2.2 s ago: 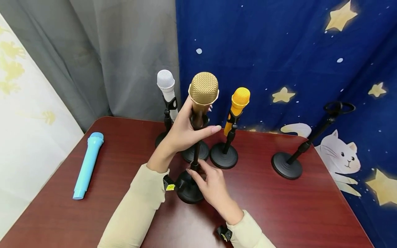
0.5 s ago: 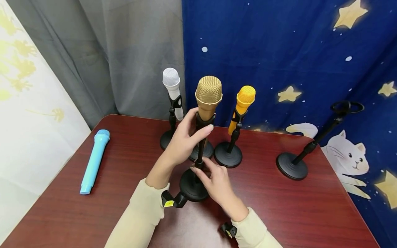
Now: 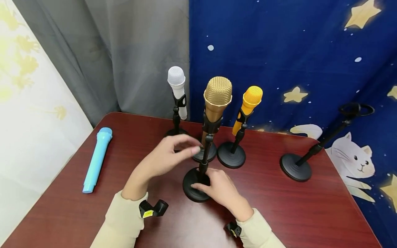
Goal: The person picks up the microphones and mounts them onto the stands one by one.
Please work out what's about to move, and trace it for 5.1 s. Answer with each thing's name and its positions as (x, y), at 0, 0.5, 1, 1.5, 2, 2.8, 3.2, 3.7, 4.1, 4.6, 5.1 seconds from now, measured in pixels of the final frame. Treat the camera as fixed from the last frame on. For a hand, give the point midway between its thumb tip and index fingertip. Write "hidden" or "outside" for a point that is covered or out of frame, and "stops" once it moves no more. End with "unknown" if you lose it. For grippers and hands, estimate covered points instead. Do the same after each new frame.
gold microphone: (214, 113) (214, 113) (214, 113) (214, 113) (214, 113) (214, 113) (214, 113) (214, 113) (214, 113) (214, 113) (212, 122)
left hand: (195, 149) (205, 167) (206, 167) (205, 168) (205, 168) (206, 168) (206, 167) (204, 167) (208, 166) (205, 167) (205, 168)
right hand: (191, 181) (193, 187) (194, 190) (195, 193) (195, 189) (194, 189) (195, 191) (196, 193) (194, 191) stops

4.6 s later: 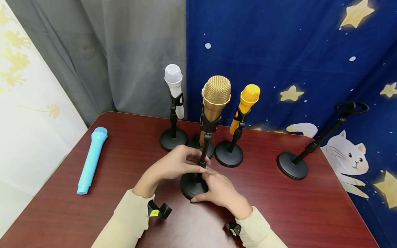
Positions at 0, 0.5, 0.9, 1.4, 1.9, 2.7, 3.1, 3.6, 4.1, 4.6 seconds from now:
gold microphone: (213, 112) (210, 121) (210, 121) (207, 135) stops

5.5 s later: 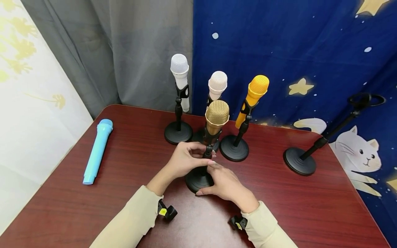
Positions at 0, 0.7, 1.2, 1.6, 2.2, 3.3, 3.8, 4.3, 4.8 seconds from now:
gold microphone: (214, 128) (214, 127) (227, 134) (248, 141) (275, 145) (298, 124) (296, 114) (294, 107) (293, 104)
black microphone stand: (208, 155) (207, 157) (218, 164) (237, 171) (261, 175) (282, 151) (280, 141) (279, 134) (278, 131)
left hand: (209, 157) (195, 183) (202, 193) (223, 195) (243, 199) (263, 178) (261, 167) (261, 159) (257, 154)
right hand: (199, 186) (196, 183) (207, 188) (223, 196) (242, 202) (262, 177) (262, 169) (262, 161) (261, 155)

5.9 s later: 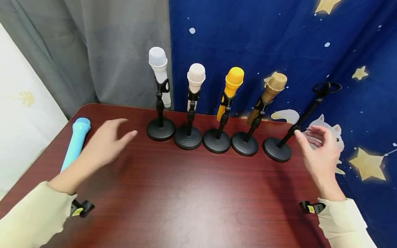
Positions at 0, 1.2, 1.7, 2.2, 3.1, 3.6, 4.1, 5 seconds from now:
light blue microphone: (74, 150) (73, 151) (74, 151) (80, 147) (107, 139) (134, 136) (156, 121) (186, 78)
black microphone stand: (295, 128) (295, 128) (294, 128) (295, 128) (290, 143) (265, 148) (237, 149) (197, 144)
left hand: (128, 125) (70, 141) (69, 142) (74, 137) (106, 129) (134, 128) (155, 121) (194, 79)
right hand: (301, 129) (311, 122) (301, 119) (291, 123) (282, 141) (256, 147) (228, 149) (187, 148)

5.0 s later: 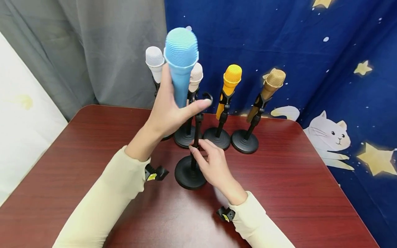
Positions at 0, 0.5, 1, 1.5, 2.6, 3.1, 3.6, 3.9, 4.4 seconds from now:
light blue microphone: (181, 77) (191, 82) (193, 90) (195, 94) (192, 94) (192, 92) (195, 88) stops
left hand: (190, 77) (202, 86) (204, 84) (203, 87) (204, 95) (203, 97) (205, 95) (206, 93) (178, 112)
right hand: (186, 147) (180, 145) (180, 145) (180, 145) (180, 145) (179, 144) (179, 144) (177, 156) (178, 171)

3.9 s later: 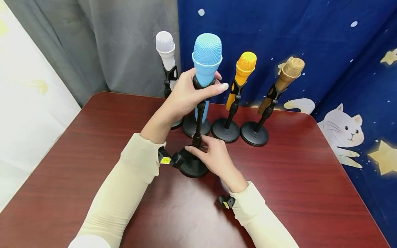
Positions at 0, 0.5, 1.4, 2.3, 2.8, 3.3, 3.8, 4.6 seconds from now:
left hand: (217, 83) (187, 102) (201, 142) (199, 142) (199, 142) (200, 142) stops
right hand: (185, 147) (186, 162) (189, 166) stops

